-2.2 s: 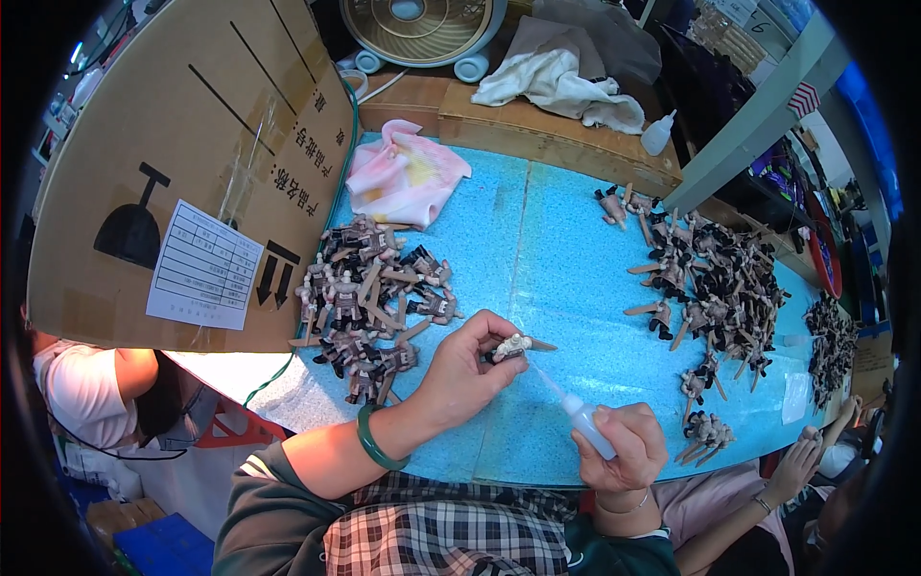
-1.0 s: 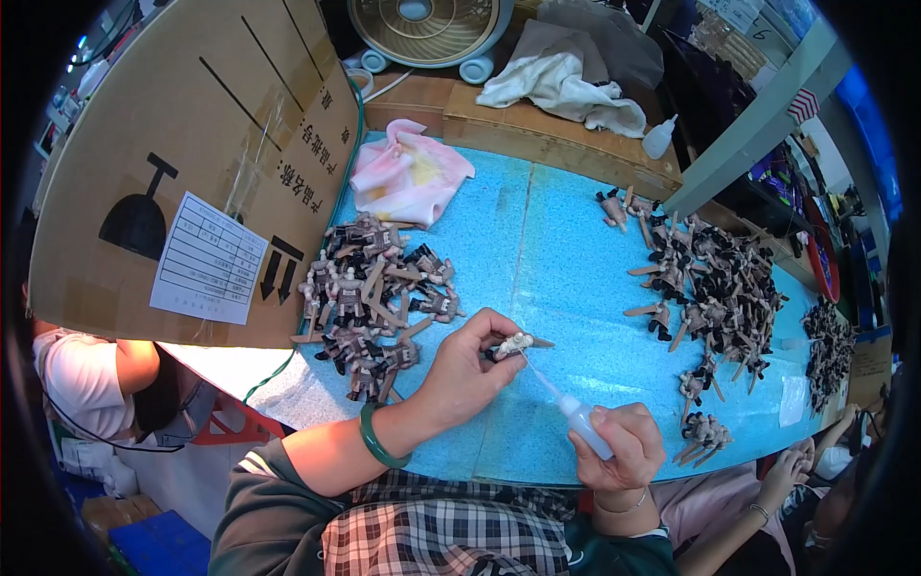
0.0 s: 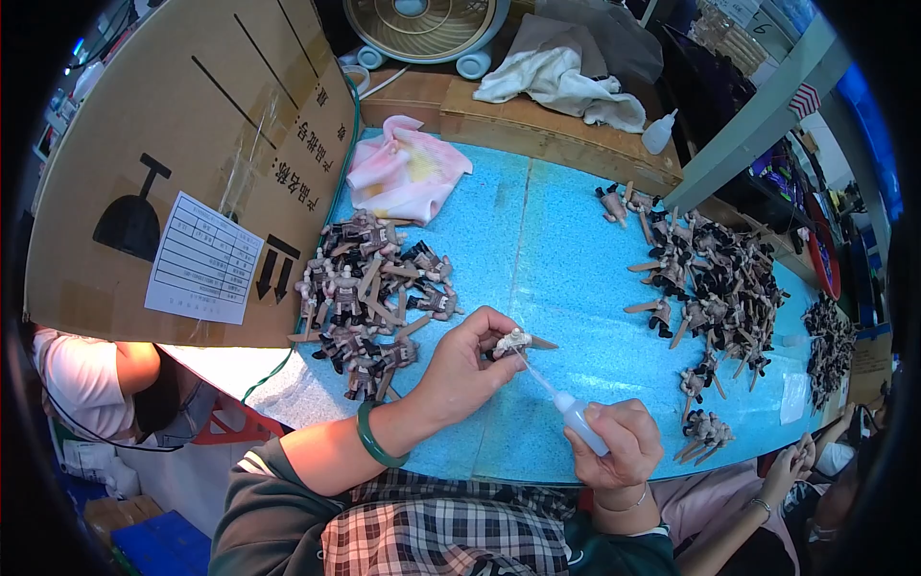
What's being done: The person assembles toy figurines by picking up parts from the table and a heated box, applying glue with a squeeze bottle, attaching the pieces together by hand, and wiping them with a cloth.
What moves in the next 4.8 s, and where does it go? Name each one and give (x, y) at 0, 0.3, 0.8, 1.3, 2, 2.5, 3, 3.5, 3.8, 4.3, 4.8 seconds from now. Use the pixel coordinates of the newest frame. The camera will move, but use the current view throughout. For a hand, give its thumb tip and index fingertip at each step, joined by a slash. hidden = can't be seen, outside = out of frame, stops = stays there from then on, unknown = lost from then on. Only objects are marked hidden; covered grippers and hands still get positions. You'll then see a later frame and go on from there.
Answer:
grey toy figurine with sword: (509, 343) (508, 343) (507, 344) (510, 346) (519, 365) (408, 423) (213, 439) (224, 460) (229, 448) (327, 432) (487, 431)
translucent glue squeeze bottle: (580, 420) (589, 421) (586, 426) (581, 424) (616, 271) (578, 246) stops
small grey toy armor piece: hidden hidden hidden hidden hidden hidden hidden hidden hidden (353, 430) (504, 444)
left hand: (521, 360)/(519, 335) (521, 360)/(519, 333) (521, 357)/(517, 333) (515, 358)/(518, 332) (533, 382)/(528, 356) (422, 438)/(415, 415) (221, 439)/(212, 430) (232, 458)/(221, 452) (239, 450)/(225, 441) (341, 434)/(322, 421) (492, 432)/(485, 411)
right hand: (566, 426)/(590, 413) (573, 426)/(599, 410) (570, 428)/(597, 414) (567, 428)/(590, 415) (599, 284)/(609, 256) (592, 291)/(601, 246) (222, 307)/(208, 294) (295, 155)/(302, 151) (220, 201)/(238, 197) (357, 430)/(351, 418) (512, 449)/(514, 452)

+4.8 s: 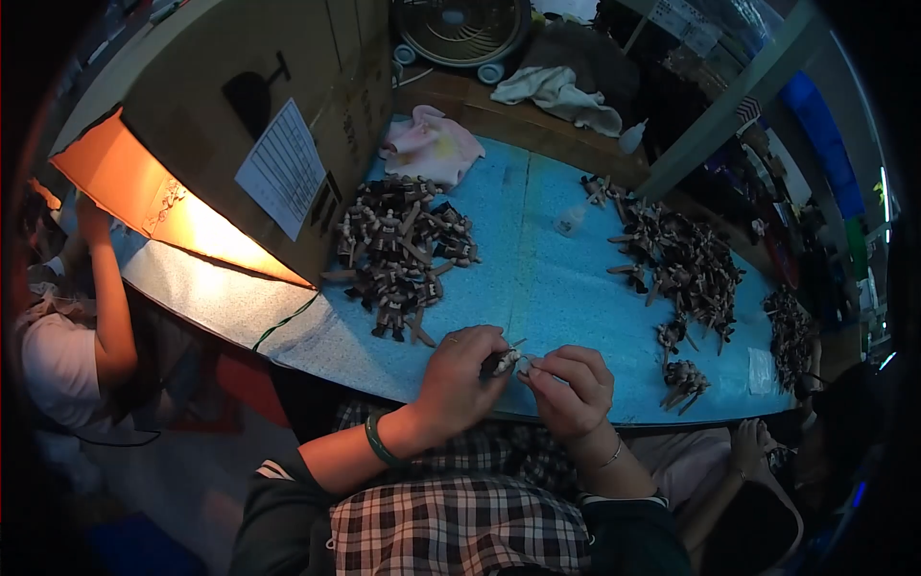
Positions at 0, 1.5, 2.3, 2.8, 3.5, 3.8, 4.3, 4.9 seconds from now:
grey toy figurine with sword: (505, 361) (524, 358) (536, 359) (530, 344) (527, 321) stops
small grey toy armor piece: (524, 367) (533, 360) (542, 359) (539, 342) (532, 309) (532, 311) (532, 312) (526, 316)
left hand: (505, 369)/(501, 345) (516, 372)/(518, 350) (527, 373)/(525, 352) (529, 356)/(525, 331) (516, 331)/(529, 305) (513, 330)/(531, 311) (511, 331)/(529, 312) (505, 334)/(527, 323)
right hand: (529, 375)/(535, 370) (551, 369)/(542, 360) (543, 353)/(543, 351) (543, 337)/(540, 332) (545, 328)/(543, 310) (544, 329)/(542, 313) (545, 332)/(543, 311) (547, 335)/(540, 321)

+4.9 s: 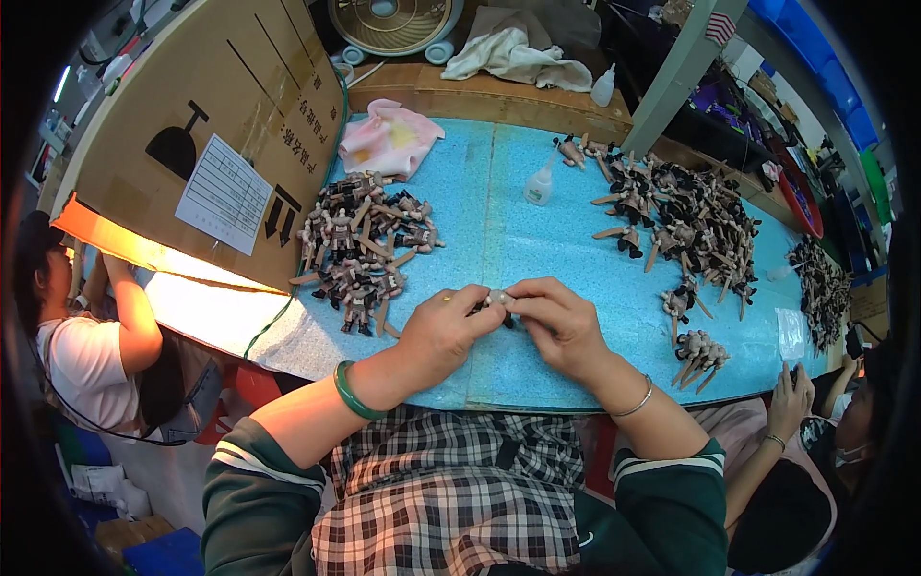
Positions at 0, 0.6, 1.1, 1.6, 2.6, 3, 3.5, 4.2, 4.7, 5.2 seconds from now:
grey toy figurine with sword: (498, 305) (498, 307) (503, 304) (502, 306) (501, 309) (503, 309) (508, 303) (514, 295) (509, 306) (502, 325)
small grey toy armor piece: (499, 298) (499, 300) (505, 294) (509, 293) (507, 298) (509, 301) (513, 298) (518, 292) (511, 304) hidden
left hand: (481, 320)/(502, 306) (478, 322)/(494, 309) (487, 315)/(495, 292) (490, 314)/(504, 290) (485, 317)/(498, 294) (485, 318)/(495, 293) (493, 322)/(497, 289) (515, 318)/(509, 279) (501, 324)/(504, 279) (501, 333)/(498, 304)
right hand: (526, 317)/(512, 303) (541, 315)/(522, 295) (539, 314)/(519, 284) (543, 311)/(514, 294) (546, 315)/(525, 294) (541, 314)/(527, 284) (522, 326)/(509, 304) (528, 313)/(524, 280) (521, 327)/(520, 289) (519, 335)/(525, 298)

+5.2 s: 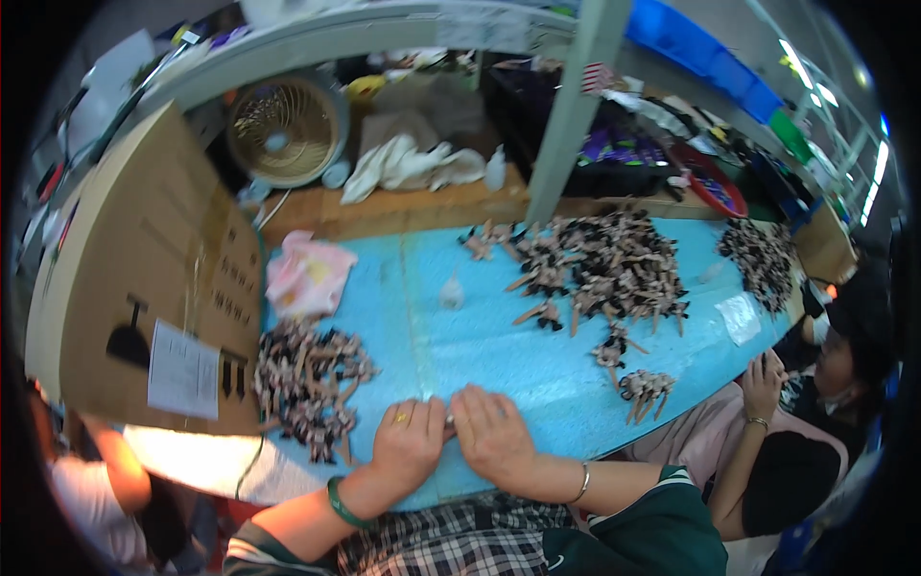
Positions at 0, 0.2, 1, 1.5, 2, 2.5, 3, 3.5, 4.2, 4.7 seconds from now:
left hand: (451, 430)/(440, 408) (447, 433)/(437, 413) (441, 433)/(435, 411) (435, 438)/(434, 410) (437, 438)/(435, 409) (446, 435)/(443, 404) (449, 435)/(443, 403) (448, 433)/(445, 389) (447, 429)/(436, 390) (463, 438)/(472, 421)
right hand: (467, 428)/(462, 397) (462, 438)/(458, 405) (452, 446)/(450, 411) (452, 443)/(451, 408) (454, 442)/(452, 408) (467, 438)/(461, 405) (475, 435)/(469, 395) (469, 435)/(460, 399) (467, 431)/(460, 395) (493, 416)/(475, 358)

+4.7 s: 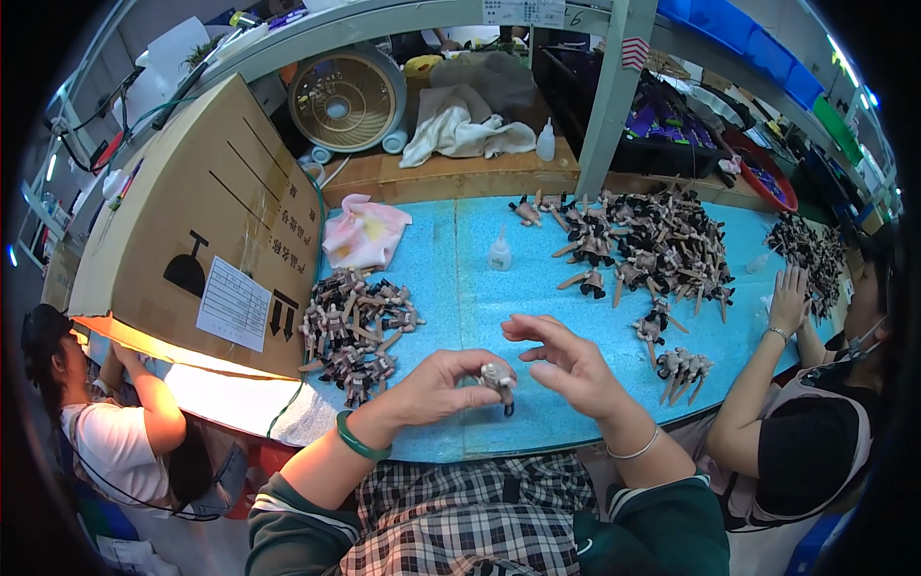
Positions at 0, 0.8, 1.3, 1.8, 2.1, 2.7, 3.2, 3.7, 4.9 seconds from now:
grey toy figurine with sword: (498, 383) (488, 355) (492, 368) (493, 375) (490, 375) (486, 367) (487, 349) (493, 356) (490, 357)
small grey toy armor piece: (498, 374) (492, 341) (496, 361) (497, 370) (494, 370) (491, 362) (499, 342) (498, 352) (497, 352)
left hand: (496, 392)/(506, 377) (469, 324)/(513, 354) (476, 341)/(501, 397) (479, 349)/(496, 403) (475, 351)/(496, 397) (470, 346)/(489, 391) (483, 361)/(480, 339) (494, 376)/(484, 353) (495, 379)/(484, 358)
right hand: (527, 373)/(515, 313) (494, 331)/(484, 338) (500, 363)/(486, 358) (495, 377)/(485, 367) (489, 383)/(482, 372) (490, 370)/(479, 361) (502, 348)/(494, 333) (501, 359)/(489, 346) (505, 354)/(492, 347)

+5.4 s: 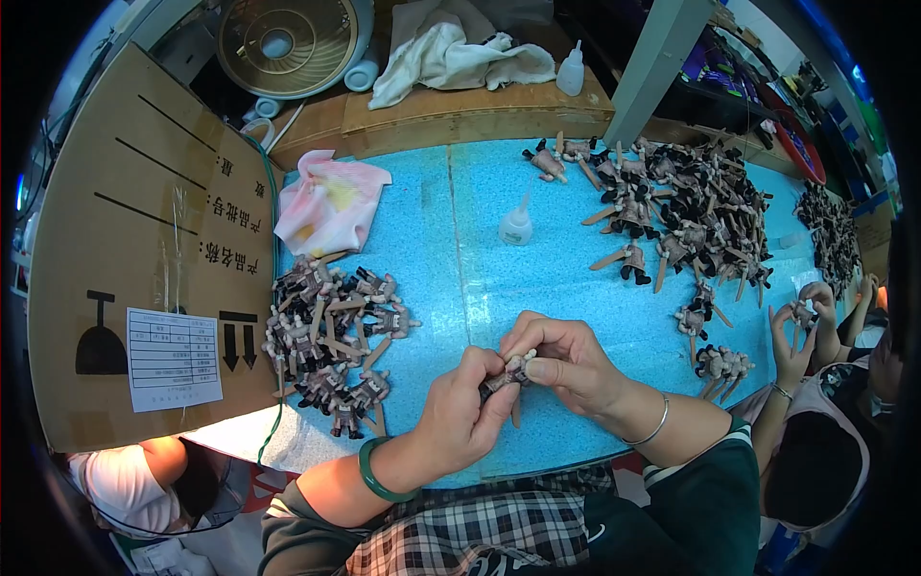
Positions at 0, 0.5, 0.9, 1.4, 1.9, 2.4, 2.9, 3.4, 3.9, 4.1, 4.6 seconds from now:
grey toy figurine with sword: (509, 374) (507, 377) (489, 378) (486, 378) (490, 378) (508, 374) (494, 381) (500, 395) (502, 394) (501, 395) (481, 396)
small grey toy armor piece: (520, 367) (509, 370) (500, 372) (497, 373) (500, 372) (505, 373) (510, 374) (515, 392) (513, 391) (513, 392) hidden
left hand: (515, 388)/(501, 374) (512, 384)/(500, 375) (494, 382)/(479, 380) (494, 383)/(479, 381) (490, 385)/(483, 379) (510, 380)/(503, 374) (494, 352)/(498, 359) (510, 362)/(511, 373) (507, 363)/(509, 379) (506, 364)/(510, 380) (480, 368)/(484, 381)
right hand: (530, 367)/(515, 363) (523, 372)/(510, 368) (506, 382)/(498, 373) unknown

